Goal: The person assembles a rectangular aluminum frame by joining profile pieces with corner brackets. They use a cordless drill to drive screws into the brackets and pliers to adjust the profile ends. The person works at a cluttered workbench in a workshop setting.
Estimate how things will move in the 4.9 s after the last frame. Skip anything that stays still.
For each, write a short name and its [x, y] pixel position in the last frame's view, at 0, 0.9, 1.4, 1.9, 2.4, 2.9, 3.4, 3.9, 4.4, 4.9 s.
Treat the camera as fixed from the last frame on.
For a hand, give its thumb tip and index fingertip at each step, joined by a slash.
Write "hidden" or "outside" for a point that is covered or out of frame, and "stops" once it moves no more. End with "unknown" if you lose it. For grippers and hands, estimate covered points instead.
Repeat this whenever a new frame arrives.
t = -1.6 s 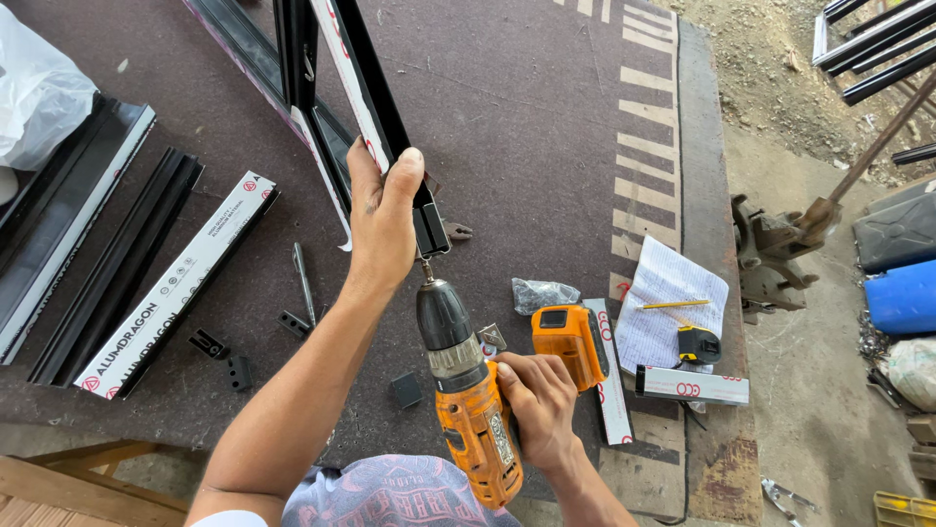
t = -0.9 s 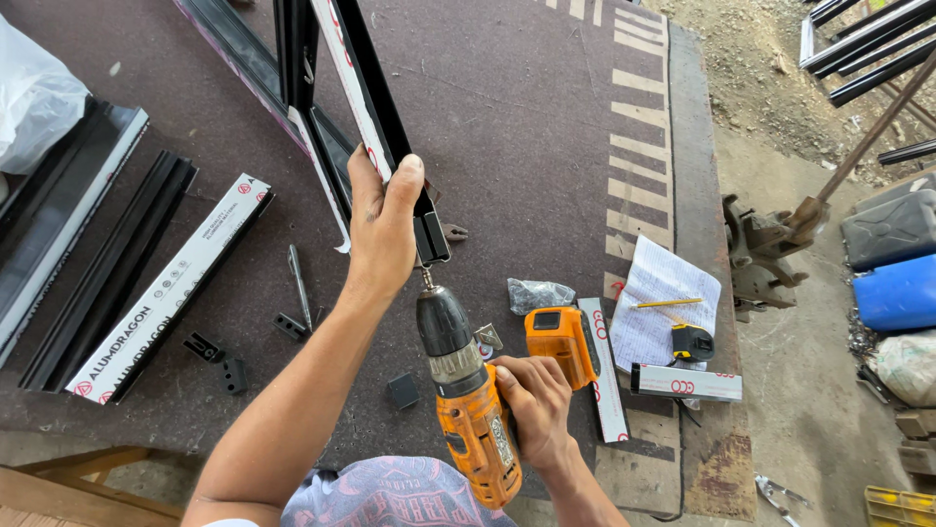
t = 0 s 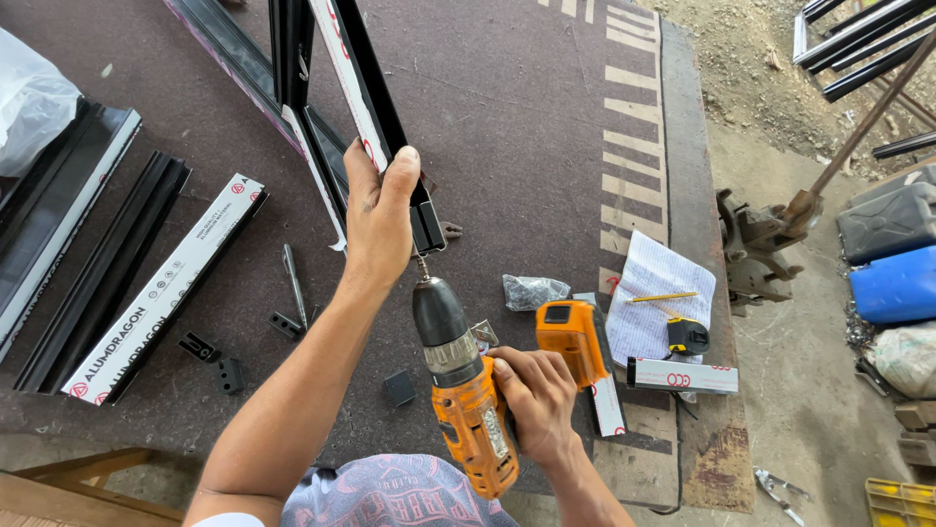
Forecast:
orange cordless drill: [475, 405] [548, 386] [542, 373] [536, 364] [530, 369] stops
rectangular aluminum frame: [344, 110] [336, 164] [351, 242] [300, 218] outside [199, 239] [450, 102] [458, 126] stops
long profile with white ALUMDRAGON film: [165, 290] [165, 290] [165, 290] [165, 290] [165, 290] [165, 290] [186, 267] [187, 276] [292, 220] [380, 237]
left hand: [407, 158]/[394, 141] [401, 252]/[384, 209] [393, 344]/[378, 272] [332, 311]/[323, 236] outside [71, 378]/[149, 295] [177, 307]/[153, 283] [187, 288]/[160, 262] [223, 250]/[243, 226] [306, 221]/[336, 216]
right hand: [487, 382]/[499, 362] [547, 384]/[563, 357] [573, 383]/[555, 351] [561, 388]/[546, 336] [530, 378]/[532, 318] [335, 311]/[325, 307] [483, 151]/[482, 150] [424, 210]/[428, 203] [337, 266]/[350, 244] [384, 217]/[402, 212]

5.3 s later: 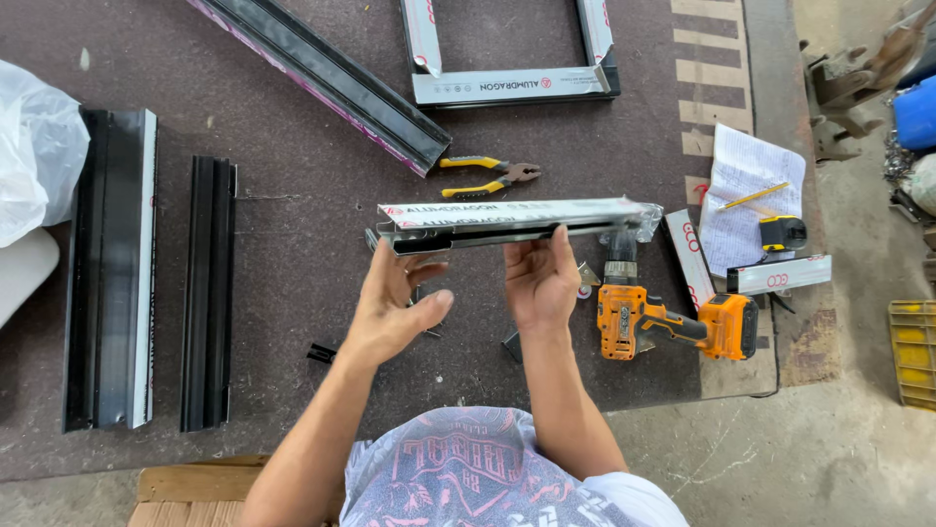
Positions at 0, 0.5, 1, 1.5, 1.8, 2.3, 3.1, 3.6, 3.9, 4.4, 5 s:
long profile with white ALUMDRAGON film: [509, 222] [430, 204] [462, 242] [479, 274] stops
short profile with white ECO film: [689, 261] [689, 261] [689, 261] [729, 232] [718, 211] [514, 275] [512, 275] [460, 264] [427, 231] [413, 225] [455, 281]
left hand: [443, 298]/[417, 226] [410, 203]/[393, 150] [432, 162]/[435, 164] [468, 227]/[456, 195] [507, 259]/[510, 229] [492, 279]/[487, 231] [479, 276]/[469, 271] [407, 247]/[455, 248] [413, 227]/[448, 233] [404, 235]/[415, 207] [431, 303]/[458, 270]
right hand: [564, 229]/[542, 221] [483, 339]/[469, 306] [779, 252]/[792, 242] [703, 239]/[743, 210] [700, 242]/[733, 198] [506, 307]/[520, 237] [493, 316]/[509, 250] [475, 298]/[461, 272] [459, 347]/[459, 309] [449, 310]/[453, 308] [511, 204]/[525, 166]

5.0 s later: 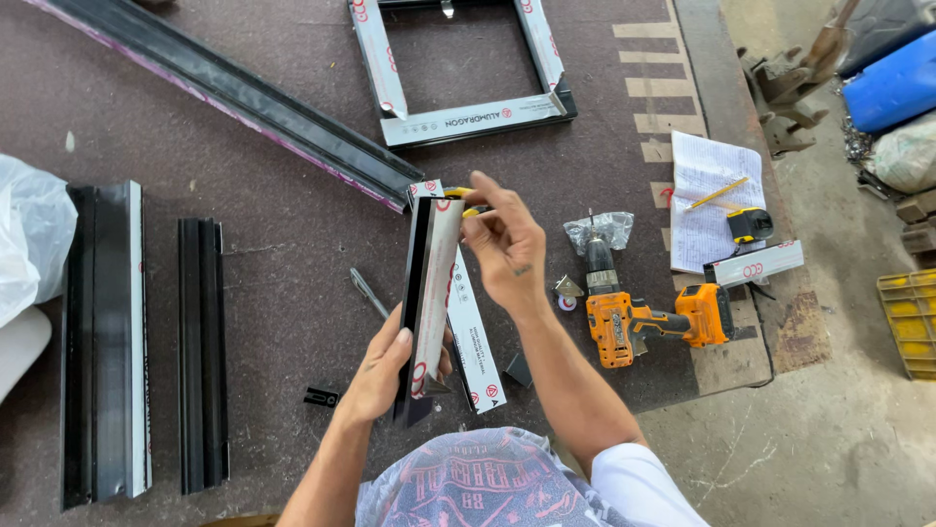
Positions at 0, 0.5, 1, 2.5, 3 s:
short profile with white ECO film: [429, 305] [445, 298] [426, 289] [455, 299] [476, 301]
left hand: [408, 329]/[433, 296] [434, 350]/[429, 290] [419, 332]/[415, 277] [420, 269]/[431, 270] [422, 305]/[420, 297]
right hand: [470, 225]/[476, 190] [475, 224]/[477, 220] [465, 287]/[473, 271] [461, 330]/[449, 291] [491, 288]/[461, 279]

